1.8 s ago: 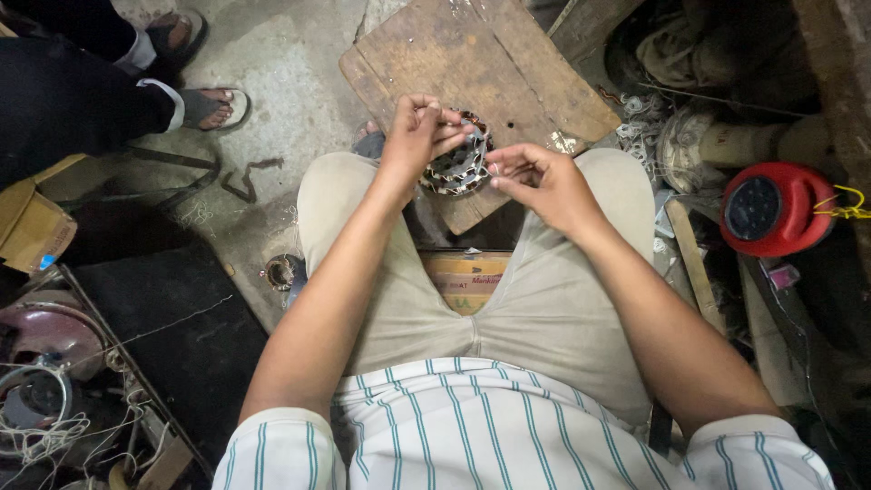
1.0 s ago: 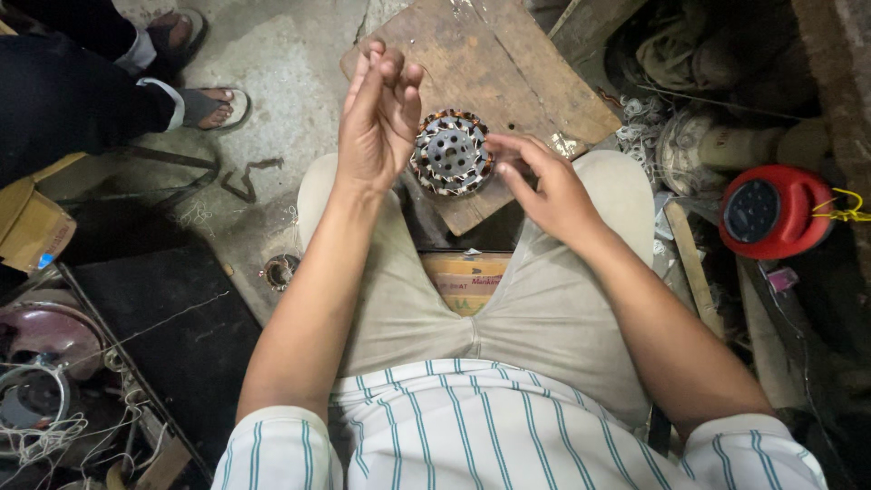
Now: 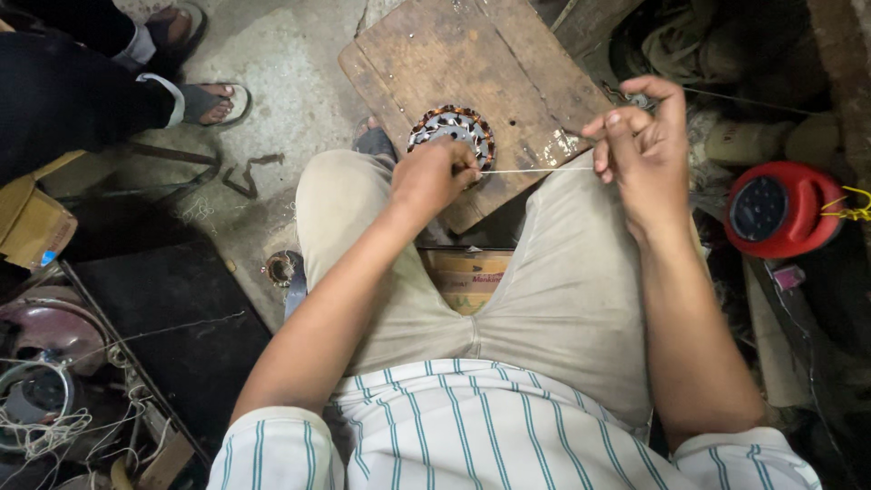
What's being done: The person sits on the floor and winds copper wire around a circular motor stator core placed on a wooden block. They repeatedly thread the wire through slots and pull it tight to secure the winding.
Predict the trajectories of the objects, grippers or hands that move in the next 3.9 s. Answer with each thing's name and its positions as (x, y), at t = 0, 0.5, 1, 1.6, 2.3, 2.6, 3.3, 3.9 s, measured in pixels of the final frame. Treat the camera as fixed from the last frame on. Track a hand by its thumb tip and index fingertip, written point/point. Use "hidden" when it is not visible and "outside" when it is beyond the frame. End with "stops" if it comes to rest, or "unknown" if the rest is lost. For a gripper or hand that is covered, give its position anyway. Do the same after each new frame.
white binding string: (533, 170) (497, 176) (495, 178) (496, 176) (502, 173) stops
right hand: (612, 113)/(622, 93) (515, 191)/(520, 178) (514, 202)/(512, 190) (516, 204)/(515, 194) (522, 201)/(521, 191) (519, 203)/(520, 193) (528, 203)/(528, 193) (532, 200)/(532, 189)

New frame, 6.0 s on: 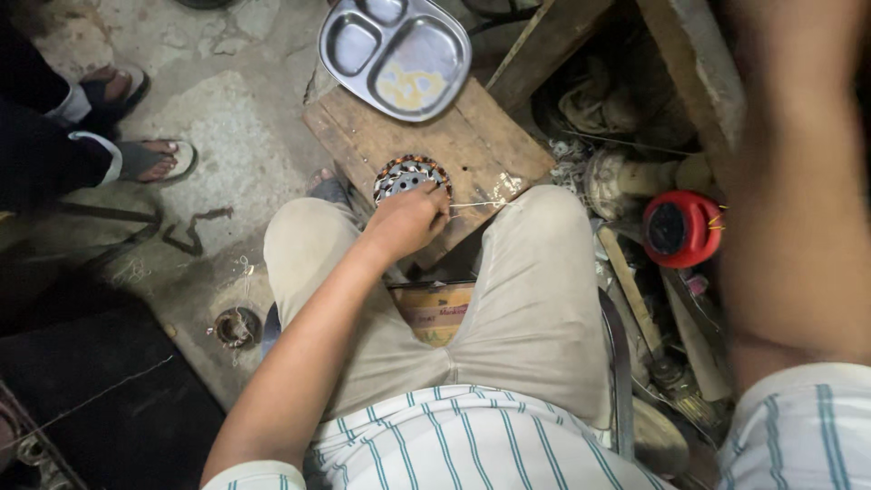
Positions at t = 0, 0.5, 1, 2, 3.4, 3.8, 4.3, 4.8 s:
white binding string: (472, 204) (477, 210) (478, 206) (460, 201) (443, 191) (460, 205) (453, 216) (478, 212)
left hand: (445, 219)/(440, 211) (449, 222)/(443, 215) (449, 220)/(444, 214) (444, 207)/(439, 201) (433, 191)/(438, 197) (447, 212)/(447, 202) (434, 232)/(444, 215) unknown

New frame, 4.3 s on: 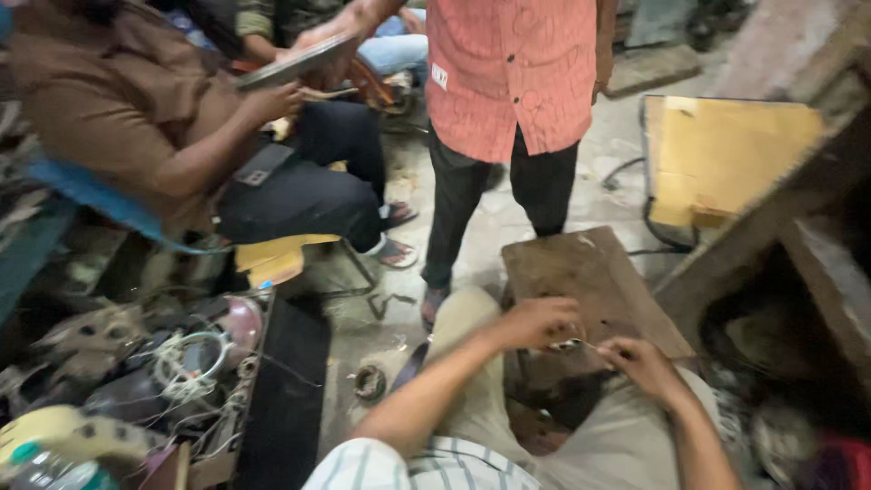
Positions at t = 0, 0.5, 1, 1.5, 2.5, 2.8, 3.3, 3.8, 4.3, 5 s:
white binding string: (588, 344) (611, 356) (617, 348) (608, 344) (589, 336) (591, 335) (587, 342) (585, 347) stops
left hand: (570, 337)/(584, 326) (543, 113)/(610, 27) (610, 188)/(596, 157) (562, 320)/(580, 307) (572, 327)/(575, 322) (572, 330)/(577, 324) (574, 332)/(578, 326) (572, 338)/(579, 331) (580, 344)/(584, 340) (582, 344)/(584, 340)
right hand: (603, 354)/(603, 362) (623, 342)/(623, 338) (634, 341)/(636, 337) (633, 336)/(638, 336) (603, 354)/(609, 349) (600, 352)/(604, 347) (596, 358)/(601, 352) (595, 358)/(601, 354) (595, 361)/(603, 359) (596, 361)/(603, 364)

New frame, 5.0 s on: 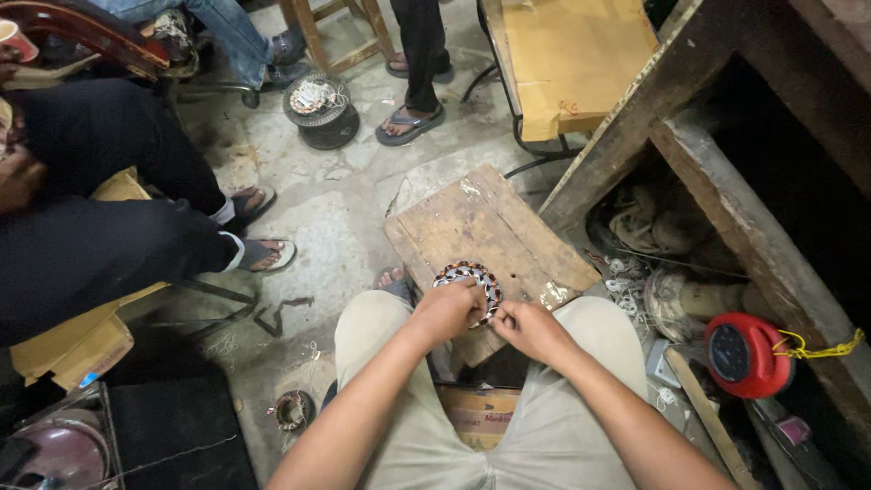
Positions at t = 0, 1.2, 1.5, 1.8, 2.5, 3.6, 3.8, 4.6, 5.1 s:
white binding string: (486, 318) (496, 312) (494, 309) (495, 313) (485, 306) (477, 306) (482, 309) (469, 303) (498, 309)
thin copper wire: hidden hidden hidden hidden (468, 284) (441, 263) (431, 262) (426, 256) (456, 248)
left hand: (477, 314)/(478, 309) (477, 297)/(481, 287) (468, 287)/(469, 278) (464, 276)/(459, 269) (450, 271)/(445, 264) (393, 224)/(384, 227) (373, 213)/(364, 217) (359, 208)/(346, 212) (426, 224)/(412, 224)
right hand: (495, 324)/(502, 323) (497, 320)/(505, 320) (498, 324)/(505, 318) (500, 322)/(511, 316) (496, 307)/(489, 290) (499, 321)/(501, 316) (495, 319)/(498, 315) (474, 316)/(466, 293) (503, 281)/(499, 256)

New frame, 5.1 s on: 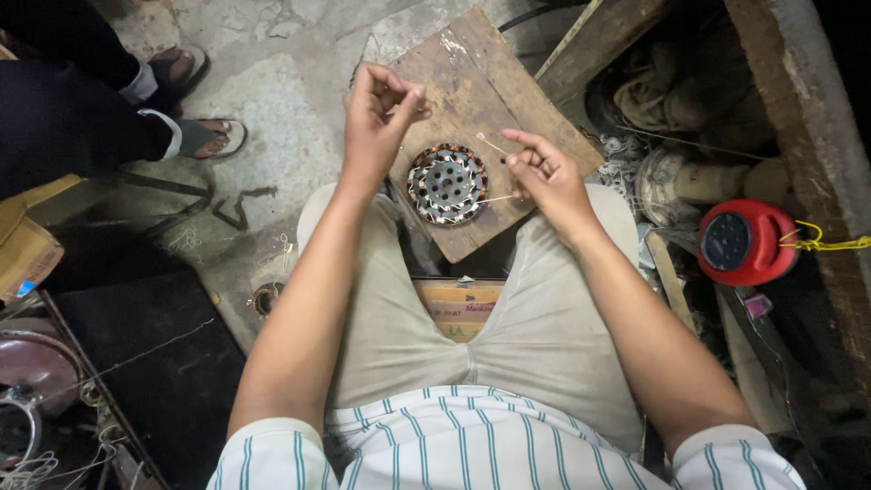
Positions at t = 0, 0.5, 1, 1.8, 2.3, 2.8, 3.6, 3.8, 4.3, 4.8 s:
white binding string: (499, 197) (506, 198) (508, 201) (501, 195) (497, 204) (501, 180) (496, 175) (496, 175) (494, 182) (496, 191)
thin copper wire: (453, 122) (488, 142) (508, 152) (489, 155) hidden hidden hidden hidden hidden hidden
left hand: (417, 89)/(398, 88) (459, 133)/(446, 124) (446, 126)/(436, 123) (460, 138)/(445, 168) (471, 148)/(458, 151) (458, 136)/(446, 136) (457, 135)/(446, 134) (459, 143)/(448, 141) (485, 164)/(479, 181) (500, 179)/(492, 173)
right hand: (508, 164)/(504, 134) (520, 150)/(511, 144) (544, 139)/(539, 173) (516, 156)/(514, 163) (524, 157)/(543, 183) (522, 151)/(520, 144) (571, 139)/(570, 139) (571, 147)/(575, 135) (499, 178)/(506, 169) (503, 172)/(512, 187)

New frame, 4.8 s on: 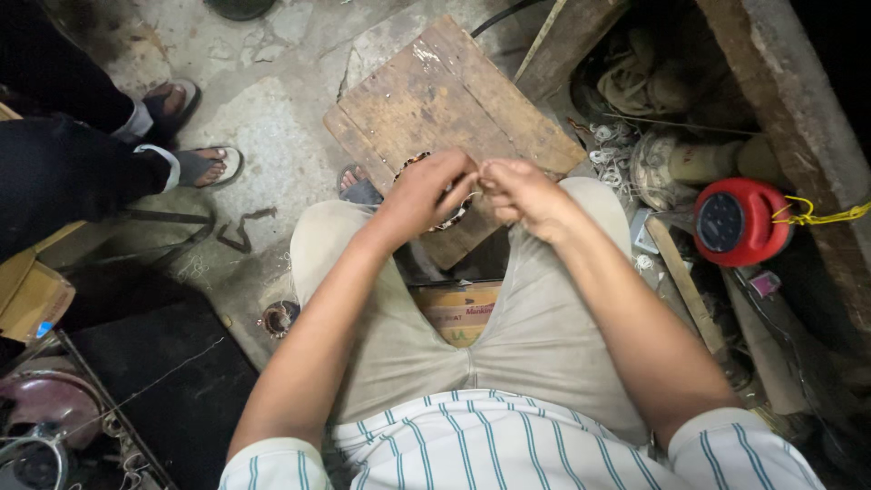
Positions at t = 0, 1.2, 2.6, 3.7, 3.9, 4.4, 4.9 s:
white binding string: (475, 193) (488, 220) (449, 190) (456, 200) (443, 183) (444, 189) (452, 204)
left hand: (475, 182)/(467, 177) (461, 178)/(451, 172) (436, 169)/(427, 184) (427, 147)/(426, 166) (429, 156)/(430, 183) (440, 171)/(438, 181) (444, 182)/(439, 174)
right hand: (480, 173)/(491, 187) (476, 174)/(479, 181) (462, 190)/(463, 175) (456, 169)/(457, 170) (460, 181)/(461, 165) (455, 181)/(464, 180) (460, 177)/(454, 194)

